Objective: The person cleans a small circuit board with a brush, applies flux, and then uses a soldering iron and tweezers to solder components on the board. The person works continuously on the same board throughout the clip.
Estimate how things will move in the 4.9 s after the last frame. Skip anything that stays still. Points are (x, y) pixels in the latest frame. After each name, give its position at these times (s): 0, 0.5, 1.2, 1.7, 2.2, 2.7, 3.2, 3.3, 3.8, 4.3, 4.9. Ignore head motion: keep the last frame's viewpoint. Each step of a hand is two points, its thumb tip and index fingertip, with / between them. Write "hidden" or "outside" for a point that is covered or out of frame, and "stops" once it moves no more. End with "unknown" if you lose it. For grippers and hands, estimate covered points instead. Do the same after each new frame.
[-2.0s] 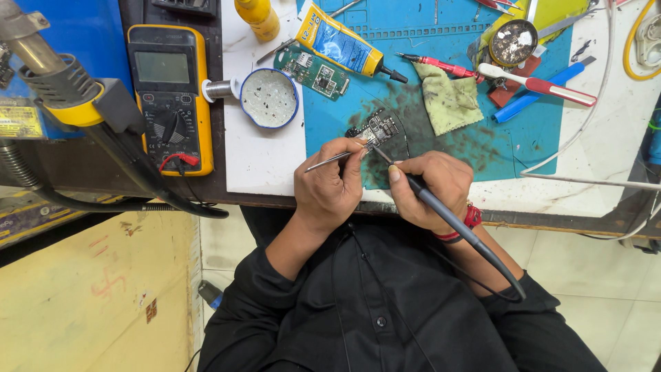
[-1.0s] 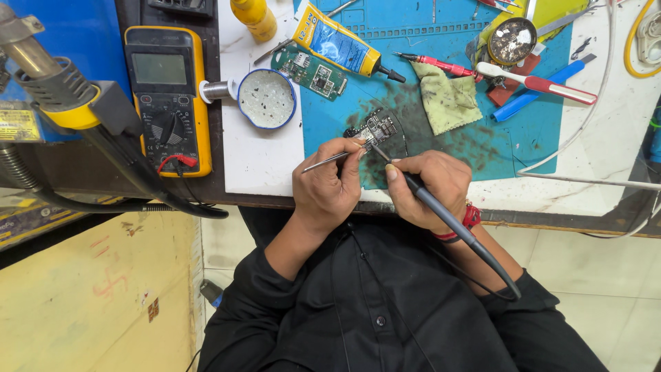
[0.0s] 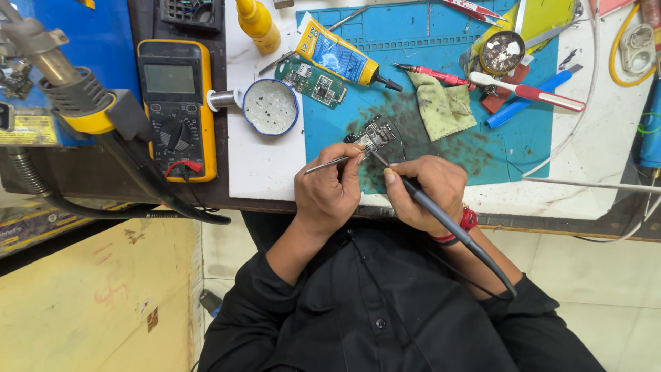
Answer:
grey soldering iron: (429, 205) (428, 204) (430, 199) (528, 107) (485, 152) (460, 179) (438, 195) (439, 196) (439, 196) (443, 196) (436, 200)
metal tweezers: (329, 163) (330, 160) (327, 153) (328, 146) (330, 144) (326, 155) (332, 161) stops
right hand: (389, 171)/(400, 172) (388, 169)/(398, 171) (390, 162)/(398, 162) (513, 112)/(520, 59) unknown

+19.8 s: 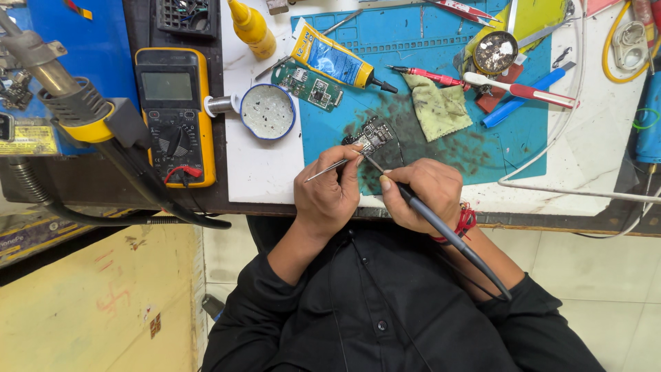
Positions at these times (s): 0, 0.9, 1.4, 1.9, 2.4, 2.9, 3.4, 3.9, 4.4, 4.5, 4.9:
grey soldering iron: (422, 209) (418, 209) (418, 209) (425, 210) (389, 180) (407, 183) (435, 208) (429, 207) (426, 206) stops
small black circuit board: (371, 135) (371, 135) (371, 135) (371, 135) (364, 141) (375, 151) stops
right hand: (384, 177)/(391, 175) (382, 177)/(389, 174) (382, 178)/(387, 173) (389, 175)/(396, 174) (383, 161)/(373, 129) (384, 164)/(406, 137) (394, 182)/(397, 177) (389, 181)/(393, 176) (388, 181)/(390, 174) stops

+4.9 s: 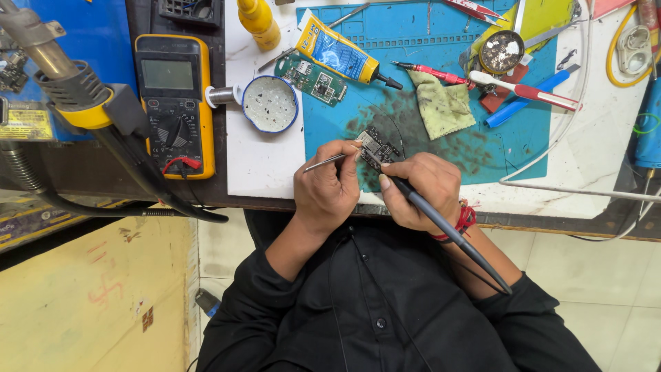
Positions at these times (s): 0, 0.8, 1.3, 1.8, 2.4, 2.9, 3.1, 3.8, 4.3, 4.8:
grey soldering iron: (421, 204) (424, 205) (427, 206) (398, 177) (446, 199) (439, 196) (441, 198) (442, 198) (461, 206) (397, 184)
metal tweezers: (328, 161) (327, 160) (327, 160) (327, 160) (330, 164) (331, 163) (331, 164) (332, 163) (325, 153) (261, 177)
left hand: (356, 150)/(349, 146) (355, 150)/(348, 146) (355, 150)/(348, 146) (354, 149)/(347, 145) (360, 152)/(351, 147) (360, 153)/(351, 147) (360, 152)/(351, 148) (361, 151)/(352, 148) (353, 148)/(348, 141) (301, 173)/(295, 162)
right hand: (384, 177)/(389, 169) (387, 178)/(391, 171) (392, 177)/(395, 169) (385, 154)/(382, 126) (407, 169)/(408, 164) (398, 165)/(401, 162) (398, 168)/(401, 164) (400, 168)/(403, 166) (423, 166)/(423, 164) (346, 157)/(356, 141)

